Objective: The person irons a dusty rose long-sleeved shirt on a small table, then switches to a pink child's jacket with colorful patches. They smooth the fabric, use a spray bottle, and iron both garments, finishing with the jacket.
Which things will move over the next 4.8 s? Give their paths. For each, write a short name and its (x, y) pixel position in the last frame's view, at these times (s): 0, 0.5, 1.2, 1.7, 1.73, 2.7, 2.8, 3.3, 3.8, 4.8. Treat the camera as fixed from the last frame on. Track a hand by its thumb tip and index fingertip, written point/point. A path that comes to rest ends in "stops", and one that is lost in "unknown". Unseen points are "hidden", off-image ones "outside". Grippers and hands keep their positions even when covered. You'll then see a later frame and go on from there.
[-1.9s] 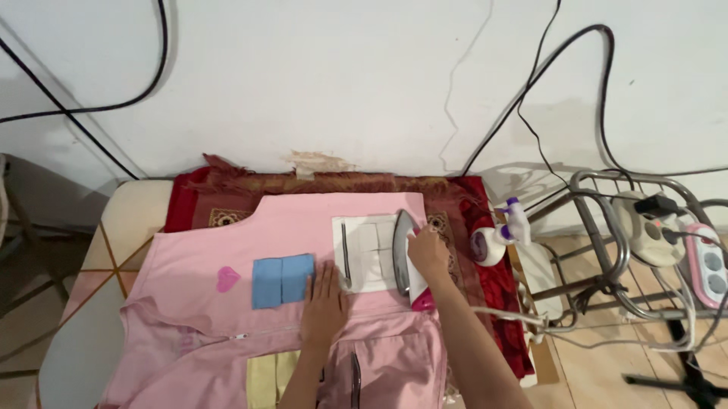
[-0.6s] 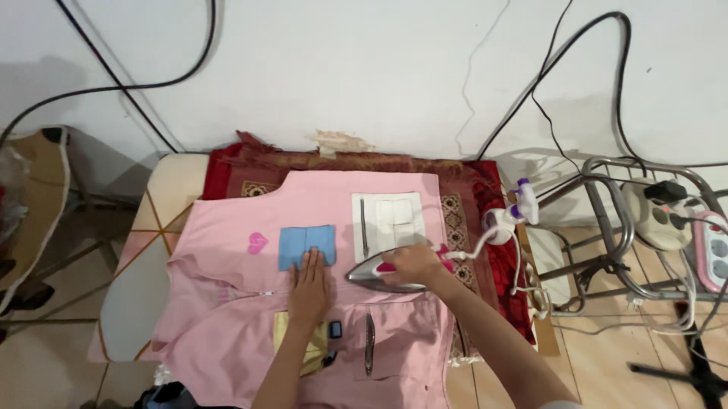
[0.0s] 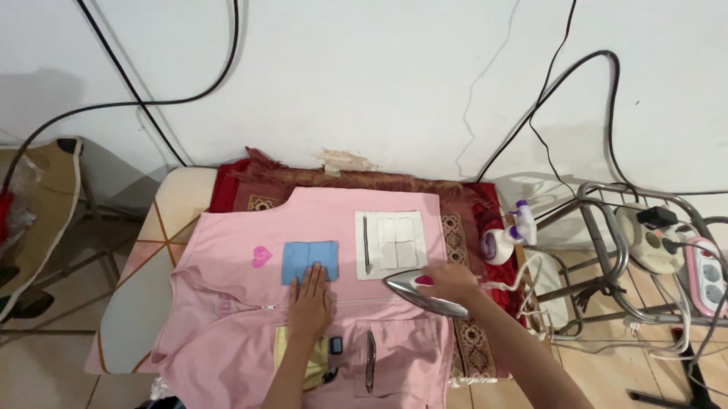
pink and white steam iron: (430, 292) (400, 263) (423, 247) (437, 260) (440, 264) (494, 279) (482, 267) (477, 248) stops
left hand: (327, 293)/(321, 268) (340, 278)/(329, 255) (340, 282)/(329, 258) (338, 280)/(329, 255) (338, 280)/(329, 256) (328, 288)/(322, 266) (329, 289)/(323, 267) (261, 278)/(258, 260) (195, 270)/(162, 254) (203, 231)/(183, 213)
right hand: (420, 290)/(428, 277) (397, 237)/(410, 237) (422, 223)/(435, 225) (436, 236)/(448, 237) (438, 239)/(451, 240) (499, 290)/(510, 291) (489, 281)/(500, 280) (481, 254)/(493, 254) (483, 262)/(498, 264) (422, 253)/(420, 249)

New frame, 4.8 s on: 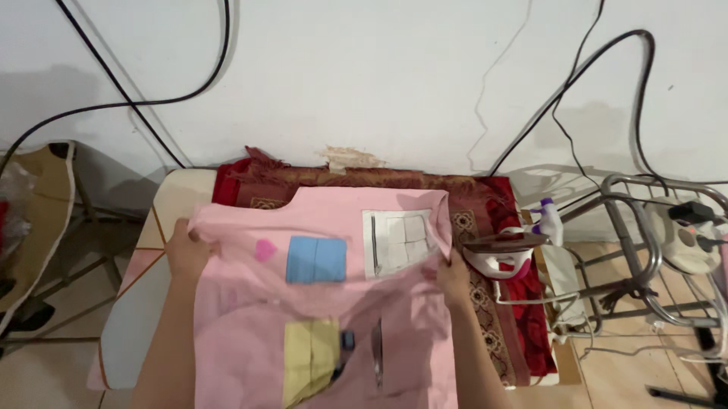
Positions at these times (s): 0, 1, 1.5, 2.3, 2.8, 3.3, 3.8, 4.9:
pink child's jacket with colorful patches: (324, 298) (333, 241) (333, 236) (335, 233) (333, 246) (339, 258) stops
left hand: (214, 241)/(193, 223) (353, 313)/(355, 310) (329, 291)/(322, 281) (327, 274)/(317, 267) (316, 327)/(300, 324) (358, 349)/(351, 331) (394, 357)/(396, 334) (388, 365)/(395, 338)
right hand: (442, 257)/(438, 254) (471, 306)/(488, 303) (475, 297)/(479, 296) (478, 299)/(474, 306) (473, 327)/(470, 335) (426, 320)/(425, 311) (389, 312)/(390, 306) (501, 264)/(514, 259)

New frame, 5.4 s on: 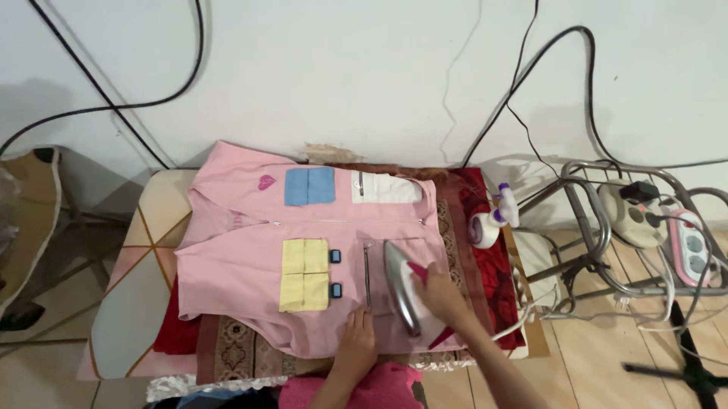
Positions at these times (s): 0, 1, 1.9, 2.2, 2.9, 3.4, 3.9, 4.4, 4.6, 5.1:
pink and white steam iron: (412, 293) (409, 278) (426, 282) (421, 298) (383, 340) (349, 342) (335, 335) (273, 261) (271, 261) (241, 271)
left hand: (370, 337)/(369, 312) (375, 285)/(370, 259) (372, 294)/(362, 266) (357, 315)/(350, 287) (301, 338)/(288, 332) (295, 340)/(280, 334) (282, 341)/(266, 341) (202, 294)/(183, 298) (192, 298)/(181, 299) (179, 309)/(176, 283)
right hand: (414, 273)/(428, 275) (407, 259)/(423, 257) (426, 260)/(440, 264) (422, 274)/(440, 274) (376, 336)/(387, 317) (346, 333)/(358, 313) (335, 323)/(341, 304) (275, 256)/(284, 237) (269, 260)/(281, 245) (241, 267)/(253, 253)

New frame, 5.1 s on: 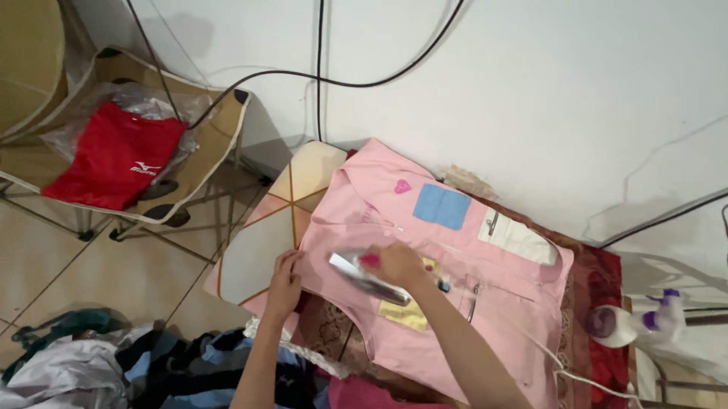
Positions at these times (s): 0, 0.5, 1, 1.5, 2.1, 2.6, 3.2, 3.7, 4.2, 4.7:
pink and white steam iron: (373, 274) (353, 270) (361, 278) (380, 306) (439, 269) (476, 292) (515, 334) (552, 362) (514, 393) (432, 333)
left hand: (294, 277)/(301, 253) (297, 270)/(292, 270) (291, 271)/(288, 270) (288, 272)/(285, 270) (288, 271)/(281, 266) (413, 298)/(407, 270) (415, 299)/(408, 271) (414, 301)/(409, 272) (398, 349)/(393, 313) (373, 358)/(374, 342)
right hand: (363, 266)/(374, 255) (342, 264)/(353, 250) (348, 276)/(361, 262) (370, 297)/(387, 288) (428, 257)/(444, 248) (464, 278)/(479, 272) (506, 316)/(519, 310) (555, 334)/(573, 336) (506, 394)/(515, 373) (425, 325)/(436, 310)

